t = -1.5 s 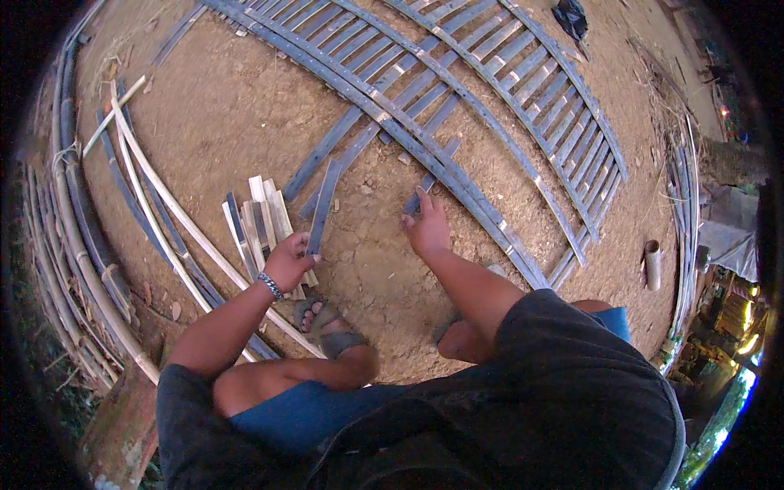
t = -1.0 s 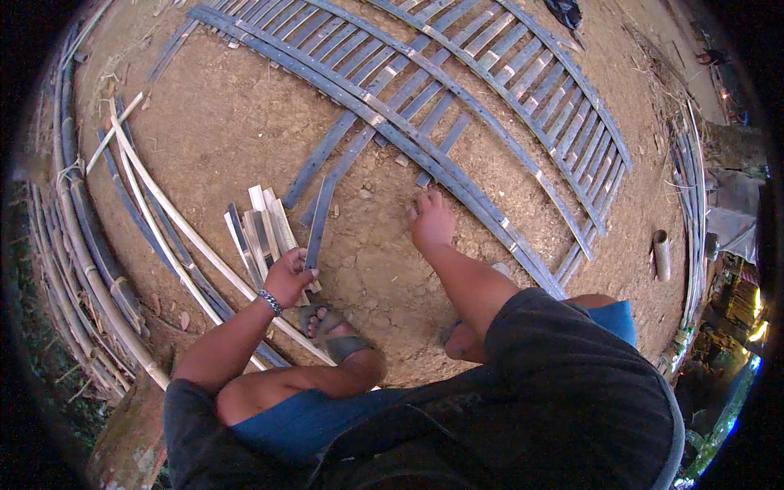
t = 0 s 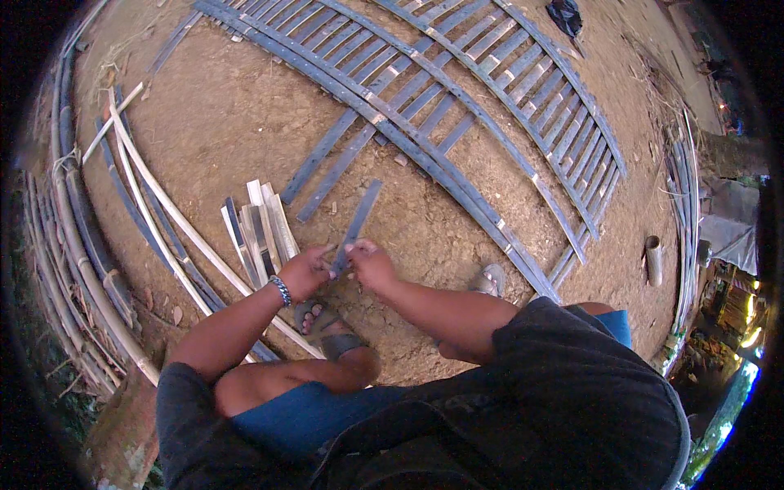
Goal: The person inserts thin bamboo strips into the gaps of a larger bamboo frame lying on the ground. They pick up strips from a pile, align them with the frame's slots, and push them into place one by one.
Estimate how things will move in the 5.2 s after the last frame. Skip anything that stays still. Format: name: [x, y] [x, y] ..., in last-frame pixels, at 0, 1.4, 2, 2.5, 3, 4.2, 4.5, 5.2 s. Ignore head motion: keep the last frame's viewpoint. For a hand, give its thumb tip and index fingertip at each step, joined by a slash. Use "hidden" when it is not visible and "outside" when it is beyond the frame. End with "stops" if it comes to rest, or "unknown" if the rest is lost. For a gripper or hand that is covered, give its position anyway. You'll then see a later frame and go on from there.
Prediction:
dark bamboo strip: [356, 227] [458, 171] [467, 158] [461, 147] hidden hidden [458, 146] [458, 146]
left hand: [329, 274]/[333, 252] [330, 262]/[328, 243] [328, 262]/[324, 243] [324, 266]/[319, 247] [322, 269]/[316, 253] [314, 264]/[310, 252] [252, 248]/[226, 243] [279, 258]/[260, 249]
right hand: [346, 249]/[349, 249] [437, 206]/[464, 158] [470, 164]/[484, 147] [451, 144]/[470, 131] [437, 139]/[438, 117] [445, 109]/[430, 100] [363, 184]/[359, 168] [306, 261]/[309, 232]

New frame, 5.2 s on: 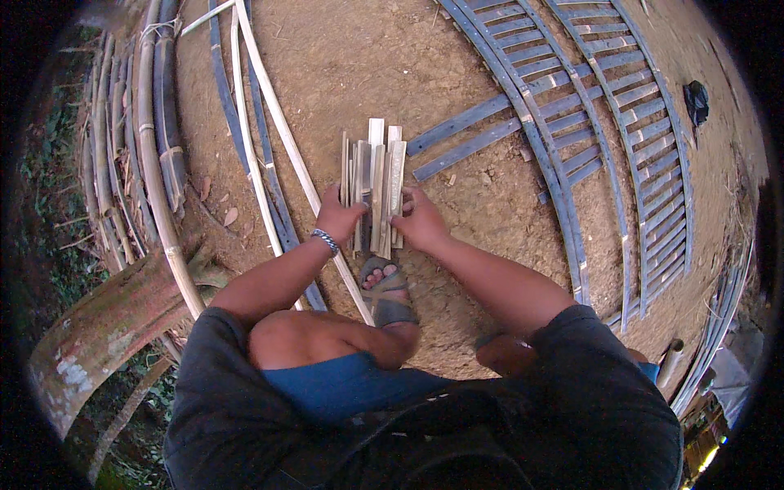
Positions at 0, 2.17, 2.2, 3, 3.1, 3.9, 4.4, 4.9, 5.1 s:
bundle of short bamboo strips: [375, 190] [435, 179] [434, 177] [424, 177] [427, 176] [413, 180] [414, 185] [432, 197] [448, 207]
dark bamboo strip with pale patch: hidden [588, 199] [586, 198] [573, 190] [576, 194] [594, 214] [571, 201] [565, 195] [568, 195]
left hand: [363, 205]/[346, 188] [406, 203]/[408, 170] [407, 203]/[409, 170] [401, 207]/[402, 173] [403, 206]/[404, 172] [392, 211]/[393, 175] [390, 216]/[392, 178] [404, 226]/[409, 186] [417, 225]/[421, 185]
right hand: [392, 218]/[405, 192] [577, 229]/[588, 220] [578, 230]/[588, 221] [573, 204]/[575, 212] [579, 210]/[582, 211] [603, 233]/[607, 218] [577, 211]/[573, 199] [577, 204]/[569, 191] [585, 202]/[573, 187]

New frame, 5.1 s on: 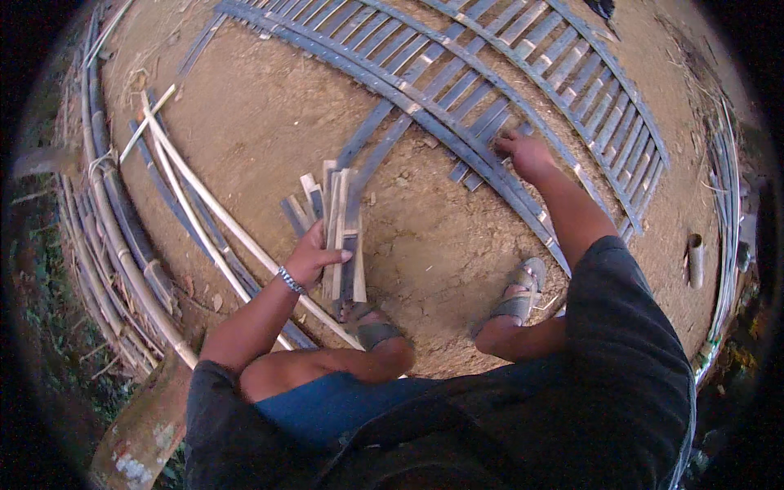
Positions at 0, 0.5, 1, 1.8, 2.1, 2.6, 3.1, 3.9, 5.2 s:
bundle of short bamboo strips: [343, 235] [350, 214] [341, 213] [342, 226] [345, 224] [345, 226] [359, 214] [310, 218] [328, 203]
dark bamboo strip: hidden [363, 216] [385, 203] [550, 172] [537, 177] [518, 171] [520, 159] stops
dark bamboo strip with pale underside: hidden hidden hidden hidden hidden hidden hidden [372, 209] [561, 192]
left hand: [348, 255]/[343, 218] [363, 235]/[350, 198] [352, 229]/[343, 197] [352, 246]/[343, 212] [353, 244]/[344, 210] [355, 247]/[346, 213] [368, 234]/[359, 197] [324, 220]/[310, 203] [342, 217]/[328, 191]
right hand: [519, 153]/[501, 146] [372, 217]/[380, 200] [385, 202]/[386, 197] [553, 175]/[545, 167] [536, 183]/[527, 177] [526, 172]/[511, 168] [389, 231]/[385, 208] [388, 217]/[371, 204] [560, 199]/[563, 193]

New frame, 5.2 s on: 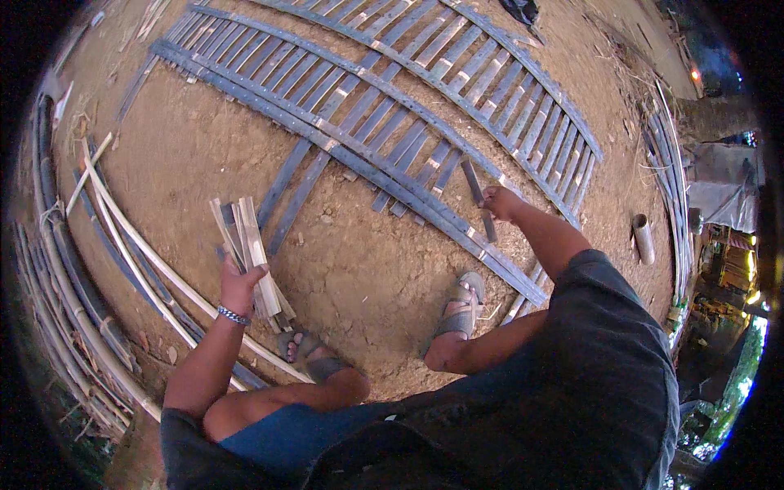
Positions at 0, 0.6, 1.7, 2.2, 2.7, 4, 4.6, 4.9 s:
bundle of short bamboo strips: [249, 255] [256, 249] [276, 238] [231, 239] [268, 212] [399, 258] stops
dark bamboo strip with pale underside: [479, 201] [462, 186] [442, 184] stops
dark bamboo strip with pale patch: hidden hidden hidden [316, 203] [471, 179] [460, 189] [449, 194] [449, 194]
left hand: [264, 267]/[248, 242] [271, 263]/[257, 238] [291, 263]/[266, 233] [254, 238]/[243, 236] [290, 234]/[279, 219] [420, 276]/[406, 264] stops
right hand: [479, 208]/[481, 202] [462, 180]/[463, 180] [325, 223]/[334, 203] [324, 204]/[318, 199] [488, 194]/[473, 184] [455, 198]/[457, 195] [445, 207]/[447, 202] [446, 205]/[450, 201]

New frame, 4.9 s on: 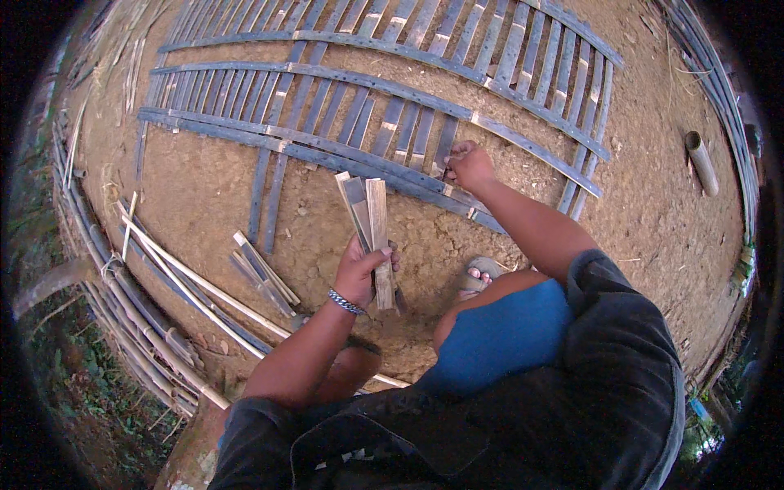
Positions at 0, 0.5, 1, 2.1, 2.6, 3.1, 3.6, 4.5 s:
bundle of short bamboo strips: [372, 234] [372, 243] [374, 242] [380, 235] [385, 221] [354, 210] [378, 214] [379, 224]
dark bamboo strip with pale patch: [443, 148] [449, 154] [478, 161] [439, 146] stops
pale bamboo strip: hidden hidden hidden hidden [396, 227] [422, 233] [396, 266] [396, 266]
pale bamboo strip: hidden hidden hidden hidden hidden [416, 236] [403, 251] [382, 275]
dark bamboo strip: hidden hidden hidden hidden hidden hidden [376, 197] [418, 203]
left hand: [388, 251]/[381, 237] [387, 262]/[381, 246] [388, 259]/[382, 242] [396, 253]/[389, 235] [405, 231]/[400, 210] [379, 216]/[370, 207] [394, 236]/[391, 216] [400, 248]/[402, 228]
right hand: [447, 161]/[454, 155] [458, 160]/[447, 151] [474, 162]/[490, 142] [442, 161]/[453, 162] [396, 213]/[402, 212] [420, 226]/[417, 219] [391, 186]/[396, 189] [437, 165]/[434, 170]

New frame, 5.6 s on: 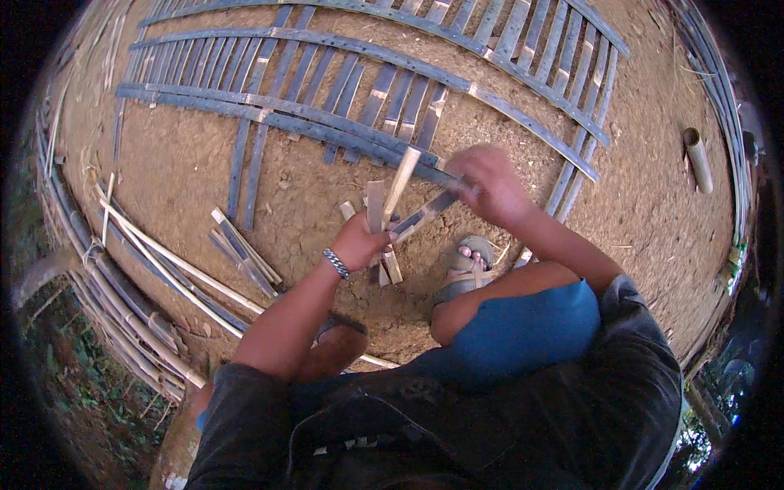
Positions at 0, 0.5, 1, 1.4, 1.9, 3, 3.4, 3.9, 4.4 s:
bundle of short bamboo strips: [385, 208] [338, 184] [349, 205] [352, 203] [344, 211] [327, 210] [335, 228] hidden hidden
dark bamboo strip: [428, 212] [498, 161] [473, 124] [470, 122] [462, 133] [454, 128] stops
dark bamboo strip with pale underside: [398, 191] [342, 169] [354, 193] [357, 191] [350, 198] [320, 200] [335, 207] [483, 162] [495, 124]
pale bamboo strip: [375, 214] [331, 194] [341, 215] [343, 213] [338, 219] [339, 218] [344, 240] stops
left hand: [392, 235]/[391, 216] [361, 201]/[359, 194] [371, 225]/[370, 216] [373, 223]/[373, 215] [364, 229]/[365, 223] [342, 238]/[317, 222] [356, 238]/[335, 230] [340, 215]/[317, 200] [261, 248]/[234, 266]
right hand: [461, 182]/[455, 163] [499, 155]/[500, 147] [476, 118]/[476, 114] [473, 118]/[475, 122] [457, 136]/[483, 121] [415, 180]/[420, 163] [396, 204]/[399, 187] [482, 157]/[480, 164] [496, 126]/[497, 125]

